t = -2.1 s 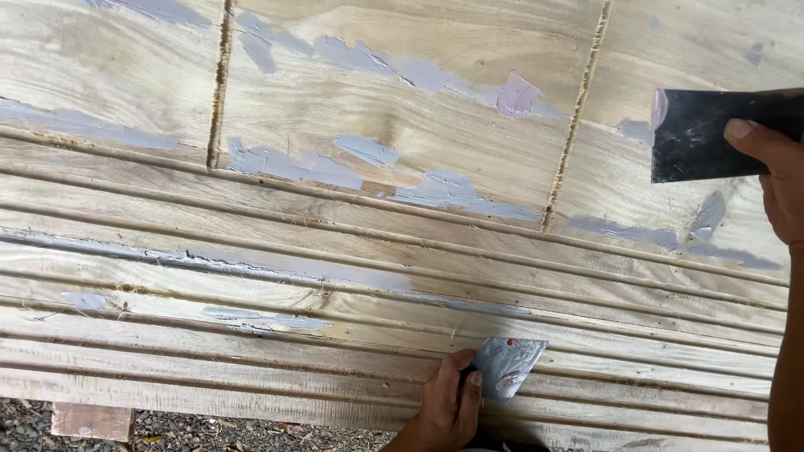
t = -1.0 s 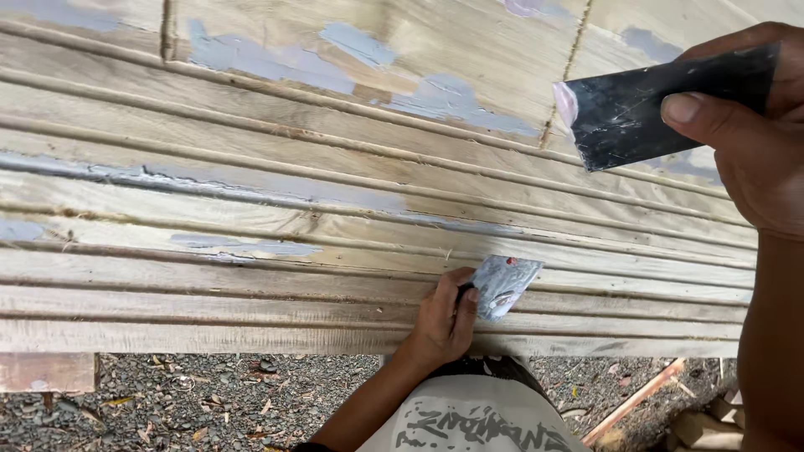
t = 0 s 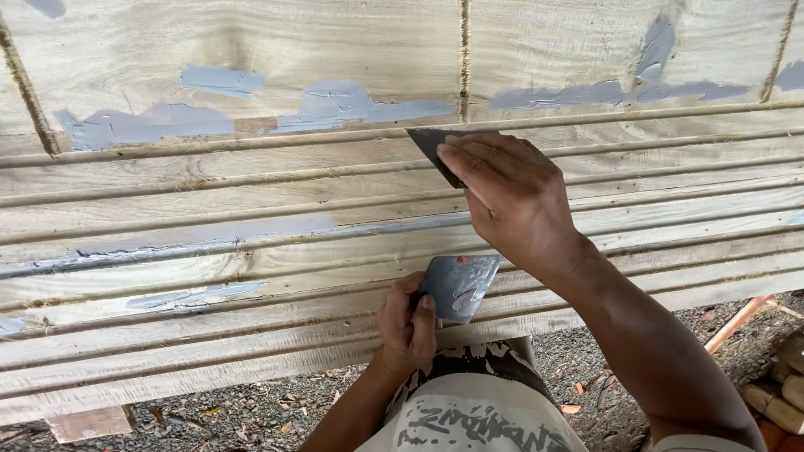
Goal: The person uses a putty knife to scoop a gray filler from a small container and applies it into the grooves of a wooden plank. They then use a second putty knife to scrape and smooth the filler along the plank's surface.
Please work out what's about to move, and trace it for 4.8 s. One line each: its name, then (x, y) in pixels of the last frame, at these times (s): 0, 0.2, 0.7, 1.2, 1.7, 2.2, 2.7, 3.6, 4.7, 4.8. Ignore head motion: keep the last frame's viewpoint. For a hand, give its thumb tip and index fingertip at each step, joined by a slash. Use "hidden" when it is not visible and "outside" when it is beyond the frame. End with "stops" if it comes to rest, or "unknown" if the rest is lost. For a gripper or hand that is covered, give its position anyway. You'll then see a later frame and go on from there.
black flat putty scraper: (455, 153) (433, 143) (442, 158) (753, 171) (652, 137) (649, 146) (636, 216) (617, 218) (631, 258) (600, 283)
gray metal putty scraper with red mark: (457, 288) (457, 289) (456, 294) (428, 284) (411, 275) (412, 279) (409, 278) (412, 284) (416, 267) (439, 270)
left hand: (421, 292)/(427, 278) (423, 297)/(429, 275) (426, 300)/(431, 277) (399, 295)/(399, 273) (381, 291)/(381, 271) (381, 293)/(379, 272) (384, 295)/(379, 276) (390, 300)/(381, 281) (393, 287)/(383, 267) (414, 285)/(410, 263)
right hand: (470, 167)/(447, 147) (444, 163)/(419, 141) (448, 175)/(427, 160) (751, 165)/(760, 154) (652, 156)/(645, 136) (656, 165)/(642, 146) (642, 225)/(630, 215) (614, 233)/(599, 228) (633, 273)/(638, 268) (611, 295)/(611, 274)

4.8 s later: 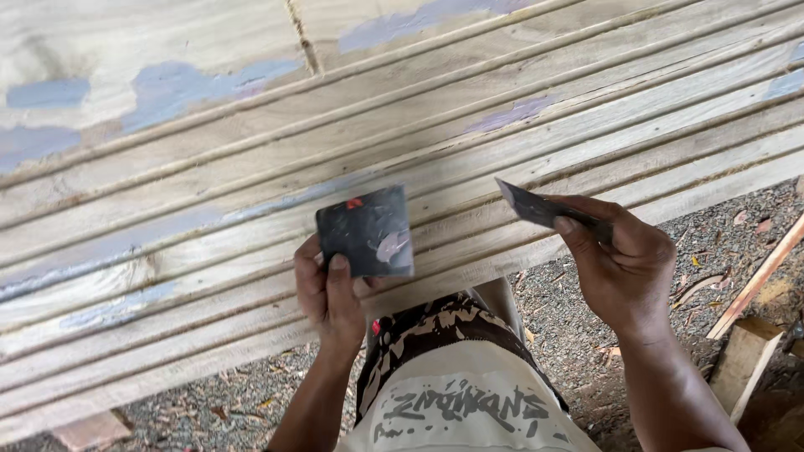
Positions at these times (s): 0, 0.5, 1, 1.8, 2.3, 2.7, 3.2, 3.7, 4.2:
black flat putty scraper: (550, 211) (471, 250) (468, 274) (387, 196) (414, 182) (432, 174) (451, 172) (456, 175) (366, 215)
gray metal putty scraper with red mark: (366, 234) (407, 224) (396, 243) (305, 282) (300, 284) (299, 284) (296, 283) (296, 276) (294, 260)
left hand: (338, 254)/(333, 232) (382, 248)/(377, 215) (371, 267)/(368, 233) (281, 311)/(273, 288) (277, 314)/(267, 293) (275, 315)/(264, 293) (274, 316)/(260, 293) (273, 310)/(261, 287) (273, 293)/(260, 271)
right hand: (565, 222)/(562, 197) (497, 262)/(484, 252) (492, 277)/(483, 273) (393, 216)/(369, 210) (419, 202)/(396, 197) (431, 193)/(412, 190) (448, 188)/(431, 185) (461, 185)/(440, 178) (382, 230)/(358, 219)

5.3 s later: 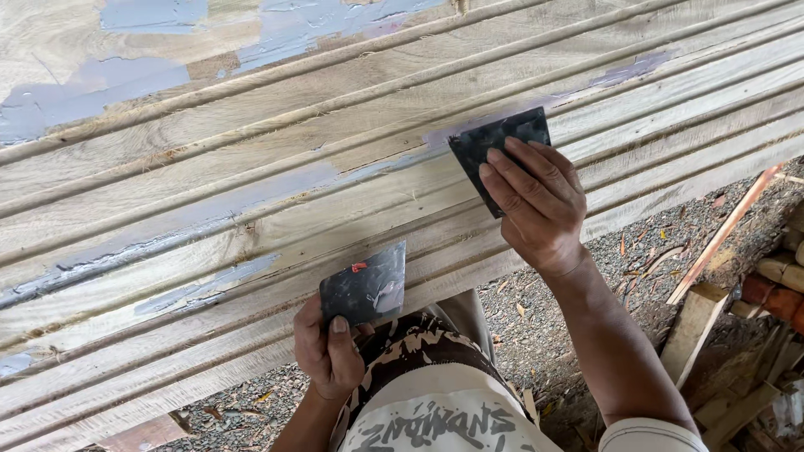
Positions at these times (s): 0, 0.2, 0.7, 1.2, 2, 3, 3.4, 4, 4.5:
black flat putty scraper: (501, 156) (500, 156) (464, 171) (437, 168) (465, 256) (435, 270) (451, 280) (485, 238) (419, 160)
gray metal putty scraper with red mark: (364, 286) (360, 287) (359, 283) (361, 282) (364, 265) (360, 264) (350, 264) (353, 278) (353, 279)
left hand: (332, 317)/(326, 289) (331, 319)/(323, 289) (331, 319)/(324, 290) (332, 314)/(324, 285) (336, 297)/(324, 256) (336, 296)/(318, 251) (322, 291)/(307, 249) (320, 301)/(316, 261) (318, 304)/(313, 269)
right hand: (497, 174)/(480, 170) (499, 175)/(482, 172) (456, 193)/(438, 188) (432, 196)/(417, 187) (470, 246)/(470, 239) (442, 260)/(446, 254) (453, 275)/(453, 263) (487, 243)/(484, 228) (417, 175)/(395, 169)

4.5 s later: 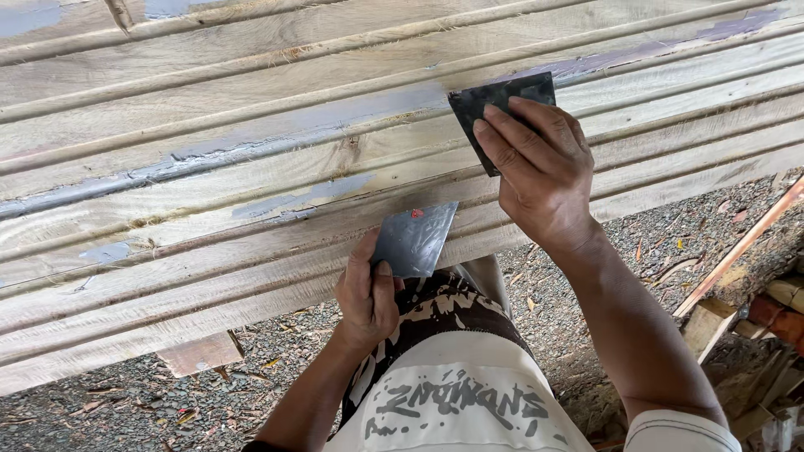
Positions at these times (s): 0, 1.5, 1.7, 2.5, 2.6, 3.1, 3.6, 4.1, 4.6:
black flat putty scraper: (504, 118) (733, 196) (769, 211) outside outside outside outside outside outside
gray metal putty scraper with red mark: (415, 240) (431, 240) (488, 236) (664, 184) (658, 190) (664, 188) (659, 190) (665, 185) (734, 212)
left hand: (378, 262)/(377, 226) (405, 262)/(400, 230) (464, 256)/(465, 221) (643, 215)/(646, 191) (640, 216)/(639, 187) (649, 214)/(647, 183) (644, 217)/(642, 185) (647, 212)/(653, 183) (707, 243)/(706, 211)
right hand: (498, 134)/(478, 125) (727, 215)/(742, 204) (774, 222)/(777, 221) outside outside outside outside outside outside

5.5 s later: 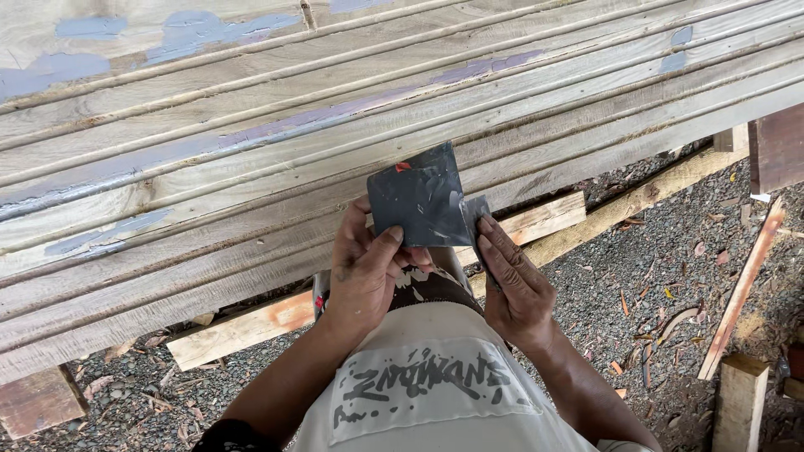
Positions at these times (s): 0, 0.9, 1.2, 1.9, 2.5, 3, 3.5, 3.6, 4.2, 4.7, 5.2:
black flat putty scraper: (475, 223) (489, 166) (475, 178) (488, 100) (437, 90) (436, 89) (441, 85) (433, 91) (454, 115) (574, 196) (627, 193)
gray metal putty scraper with red mark: (418, 198) (387, 172) (392, 166) (331, 179) (319, 174) (317, 172) (318, 170) (318, 168) (321, 176) (431, 166) (567, 138)
left hand: (394, 228)/(393, 200) (354, 183)/(362, 140) (358, 177)/(364, 136) (312, 198)/(302, 168) (305, 197)/(290, 168) (304, 197)/(288, 166) (302, 194)/(290, 166) (303, 193)/(290, 168) (304, 200)/(293, 171) (410, 186)/(408, 157) (551, 157)/(552, 137)
right hand: (489, 260)/(480, 239) (497, 154)/(490, 139) (482, 166)/(476, 155) (510, 112)/(499, 94) (437, 107)/(420, 92) (437, 105)/(419, 93) (438, 99)/(423, 88) (433, 106)/(417, 95) (460, 128)/(444, 113) (590, 203)/(592, 185) (630, 212)/(640, 194)

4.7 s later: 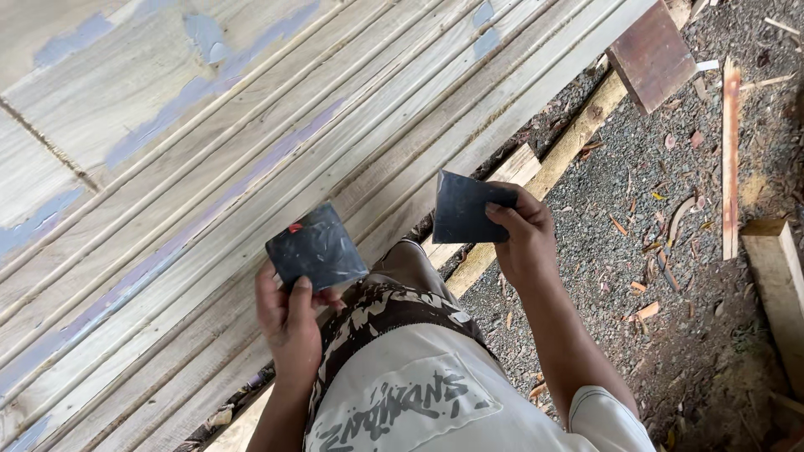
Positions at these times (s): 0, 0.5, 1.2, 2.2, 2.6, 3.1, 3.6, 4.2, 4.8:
black flat putty scraper: (472, 208) (521, 185) (467, 194) (559, 147) (559, 162) (506, 39) (482, 33) (487, 30) (489, 37)
gray metal putty scraper with red mark: (315, 250) (429, 168) (405, 180) (478, 144) (456, 141) (389, 192) stops
left hand: (301, 281)/(288, 254) (418, 197)/(413, 175) (385, 204)/(389, 182) (456, 152)/(461, 115) (431, 156)/(429, 119) (380, 214)/(365, 189) stops
right hand: (489, 209)/(485, 190) (532, 203)/(534, 181) (475, 230)/(463, 209) (560, 129)/(551, 117) (565, 144)/(555, 134) (513, 53)/(492, 48) (494, 52)/(469, 46) (492, 52)/(472, 49) (489, 55)/(474, 60)

